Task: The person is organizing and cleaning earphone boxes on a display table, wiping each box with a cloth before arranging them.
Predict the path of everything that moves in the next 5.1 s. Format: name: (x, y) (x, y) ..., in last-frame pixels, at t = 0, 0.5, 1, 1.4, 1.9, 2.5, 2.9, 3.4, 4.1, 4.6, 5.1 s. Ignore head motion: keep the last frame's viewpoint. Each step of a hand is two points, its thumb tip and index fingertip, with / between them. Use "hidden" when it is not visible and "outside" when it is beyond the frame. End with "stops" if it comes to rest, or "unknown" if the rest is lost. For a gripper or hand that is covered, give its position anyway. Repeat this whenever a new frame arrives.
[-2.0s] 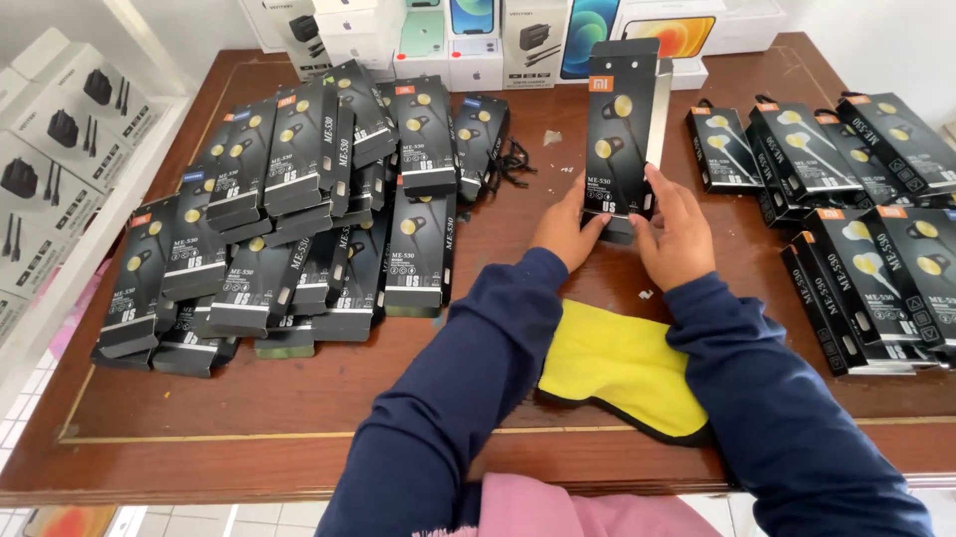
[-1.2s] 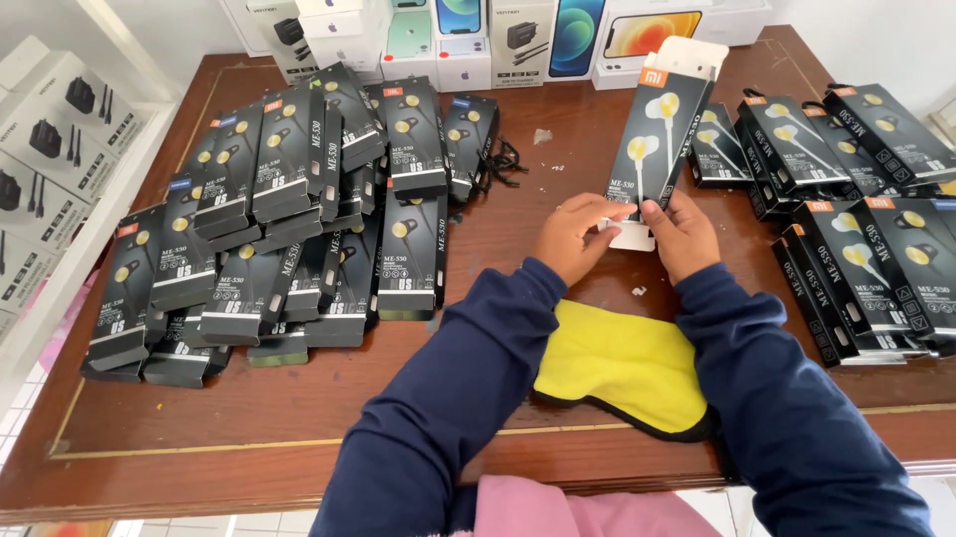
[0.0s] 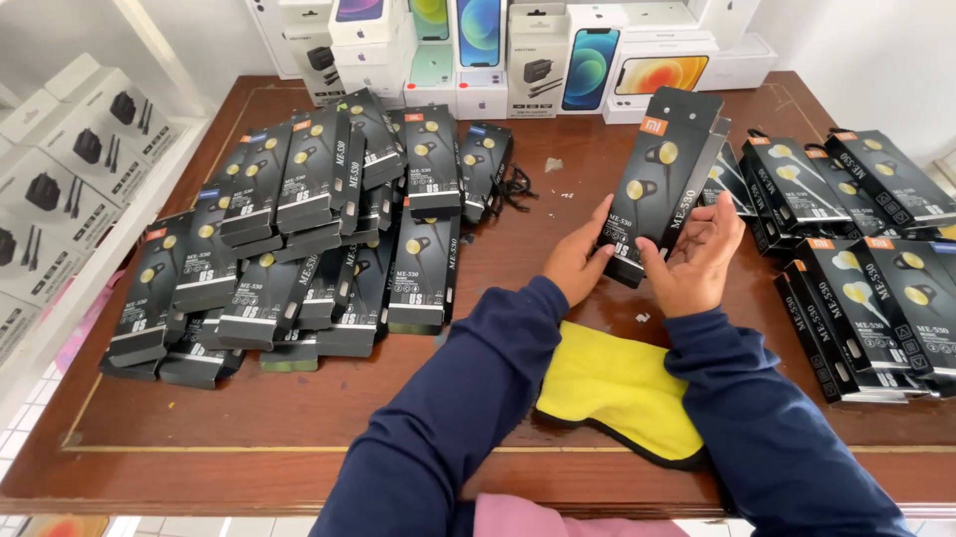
black earphone box: (660, 182) (651, 182) (392, 113) (319, 166) (321, 170) (326, 168) (320, 171) (313, 174) stops
black earphone box: (430, 160) (430, 160) (430, 160) (430, 160) (441, 159) (471, 163) (458, 148) (477, 159) stops
yellow cloth with black trim: (618, 389) (618, 389) (618, 389) (618, 389) (618, 389) (618, 389) (618, 389) (618, 389) (618, 389) (618, 389) (644, 402)
left hand: (608, 245)/(610, 195) (594, 251)/(599, 204) (369, 190)/(335, 142) (302, 205)/(279, 185) (305, 209)/(283, 190) (305, 204)/(282, 179) (379, 175)/(359, 125) (616, 234)/(606, 197) (620, 246)/(608, 216) (636, 223)/(624, 206) (690, 229)/(684, 209)
right hand: (641, 237)/(737, 196) (628, 242)/(685, 189) (395, 182)/(413, 106) (320, 206)/(331, 158) (319, 206)/(332, 164) (334, 200)/(351, 155) (420, 170)/(424, 129) (616, 230)/(624, 211) (632, 245)/(642, 226) (680, 232)/(713, 196) (700, 223)/(724, 192)

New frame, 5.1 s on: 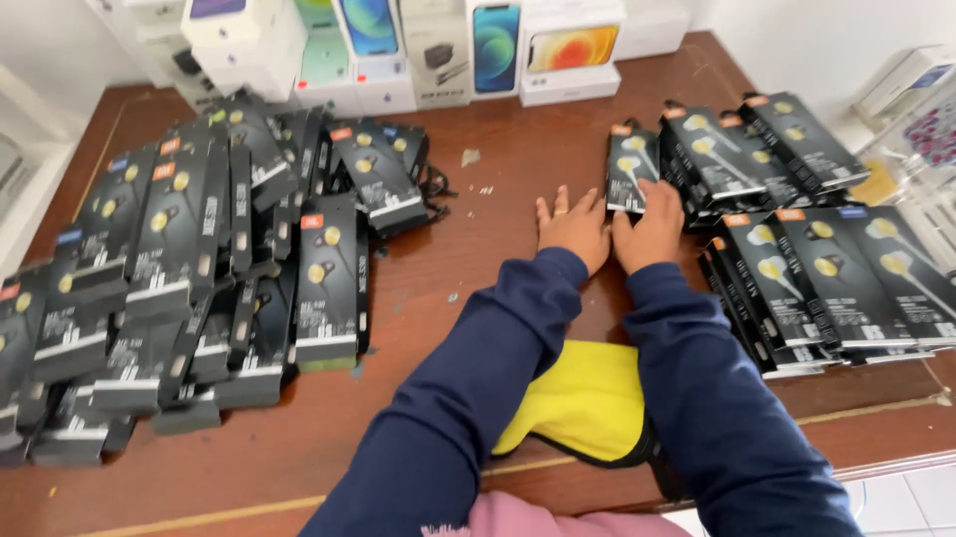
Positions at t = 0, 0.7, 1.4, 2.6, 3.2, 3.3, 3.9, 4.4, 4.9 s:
black earphone box: (632, 167) (571, 158) (524, 139) (537, 167) (548, 190) (546, 190) (551, 220) (549, 200) (548, 167)
yellow cloth with black trim: (583, 403) (542, 432) (509, 442) stops
black cord loop: (632, 124) (563, 87) (515, 49) (540, 82) (587, 154) (580, 156) (591, 220) (586, 176) (574, 88)
left hand: (607, 225)/(601, 202) (542, 225)/(532, 196) (492, 204)/(488, 190) (521, 232)/(508, 178) (522, 249)/(511, 178) (518, 245)/(510, 176) (519, 252)/(521, 185) (524, 250)/(518, 181) (530, 244)/(509, 178)
right hand: (622, 212)/(641, 179) (579, 223)/(617, 174) (529, 206)/(550, 160) (521, 217)/(518, 180) (573, 199)/(569, 139) (567, 201)/(563, 142) (585, 188)/(577, 190) (582, 177)/(562, 156) (530, 200)/(543, 163)

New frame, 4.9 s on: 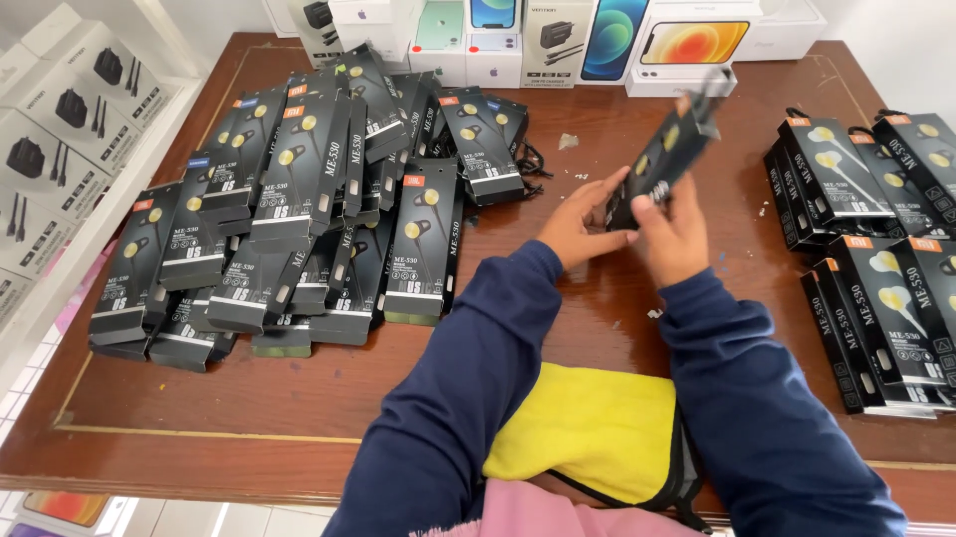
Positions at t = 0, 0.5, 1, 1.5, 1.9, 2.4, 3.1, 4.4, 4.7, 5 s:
black earphone box: (657, 164) (647, 152) (615, 132) (634, 132) (608, 152) (594, 137) (633, 145) (635, 185) (631, 186) (629, 191)
black cord loop: (717, 82) (700, 69) (642, 41) (656, 58) (610, 59) (558, 60) (635, 44) (713, 185) (711, 184) (704, 194)
left hand: (635, 239)/(626, 168) (629, 218)/(602, 158) (618, 192)/(582, 158) (579, 176)/(581, 154) (586, 169)/(574, 149) (606, 178)/(596, 152) (627, 207)/(616, 159) (586, 211)/(604, 146) (575, 214)/(601, 150) (572, 215)/(601, 152)
right hand: (646, 193)/(666, 158) (626, 204)/(694, 154) (621, 219)/(627, 175) (641, 194)/(655, 167) (652, 191)/(646, 181) (616, 204)/(633, 191) (628, 213)/(641, 173) (687, 180)/(705, 159) (692, 182)/(698, 163) (681, 187)/(692, 160)

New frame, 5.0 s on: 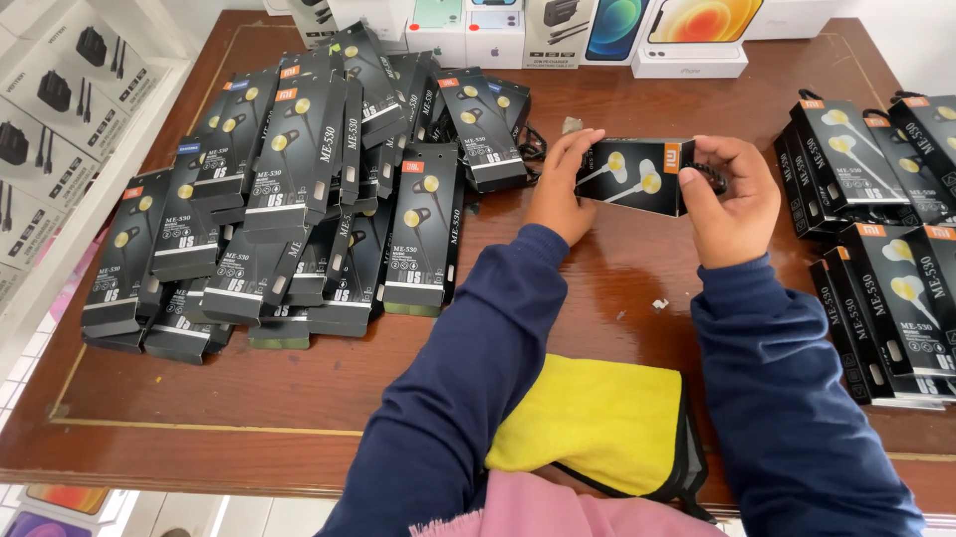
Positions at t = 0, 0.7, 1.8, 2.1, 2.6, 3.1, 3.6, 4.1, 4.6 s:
black earphone box: (633, 176) (626, 179) (629, 186) (649, 184) (640, 168) (636, 158) (653, 154) stops
black cord loop: (711, 179) (697, 186) (662, 181) (652, 180) (652, 148) stops
left hand: (574, 200)/(605, 135) (566, 201)/(597, 138) (644, 200)/(645, 150) (629, 188)/(647, 163) (621, 169)/(616, 159) (626, 174)/(618, 172) (630, 176)/(624, 176) (633, 174)/(630, 169) (636, 178)/(636, 175)
right hand: (687, 171)/(700, 143) (679, 190)/(689, 141) (649, 179)/(637, 172) (657, 169)/(659, 158) (658, 173)/(693, 141) (694, 163)/(711, 160) (640, 172)/(639, 176) (650, 174)/(650, 181) (662, 172)/(664, 185)

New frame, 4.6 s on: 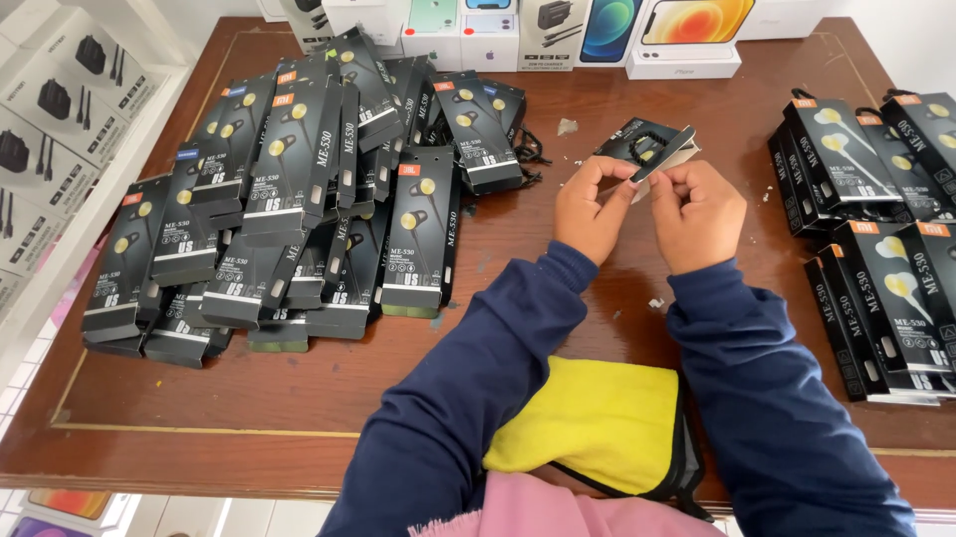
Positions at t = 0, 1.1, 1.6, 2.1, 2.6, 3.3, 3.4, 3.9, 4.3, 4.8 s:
black cord loop: (645, 148) (644, 148) (664, 170) (647, 140) (634, 139) (643, 150) (643, 150) (626, 144) (623, 135) (635, 139)
left hand: (631, 178)/(631, 175) (627, 176)/(635, 168) (620, 198)/(647, 188) (618, 181)/(626, 167) (625, 176)/(622, 164) (630, 189)/(643, 177) (630, 187)/(640, 175) (625, 180)/(644, 149) (624, 171)/(630, 139) (626, 177)/(623, 134)
right hand: (657, 171)/(660, 184) (650, 172)/(649, 187) (660, 175)/(681, 138) (711, 155)/(726, 151) (637, 173)/(642, 178) (657, 182)/(668, 192) (654, 175)/(666, 187) (633, 177)/(664, 179) (635, 178)/(658, 174) (653, 171)/(676, 145)

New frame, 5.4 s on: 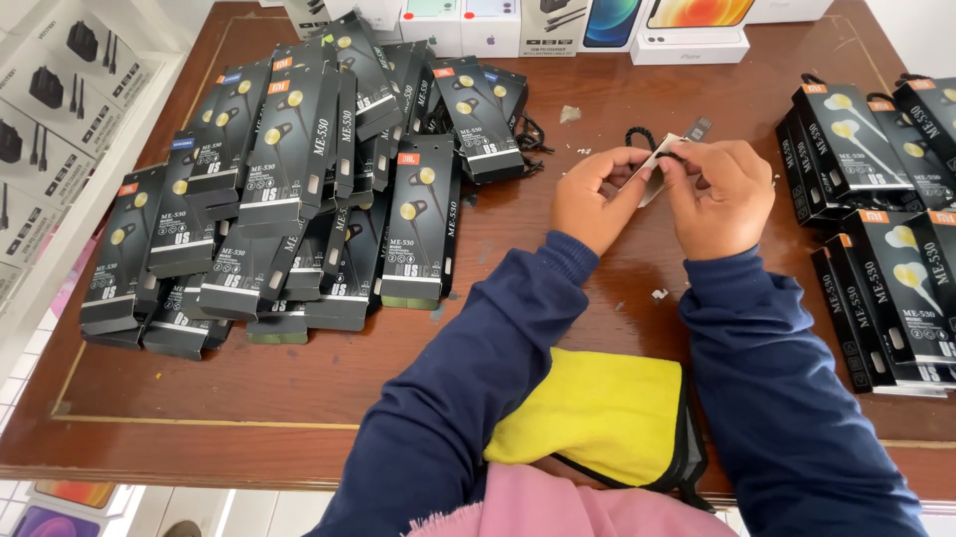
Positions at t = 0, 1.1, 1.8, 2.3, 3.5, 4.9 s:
black earphone box: (672, 160) (637, 166) (631, 150) (630, 142) (616, 170) (661, 154)
left hand: (652, 172)/(649, 153) (599, 150)/(601, 139) (543, 116)/(499, 100) (574, 136)/(554, 111) (621, 211)/(685, 169) (641, 199)/(655, 140)
right hand: (658, 149)/(669, 142) (646, 217)/(674, 121) (628, 210)/(670, 130) (674, 182)/(732, 137) (669, 219)/(693, 171) (692, 216)/(707, 202)

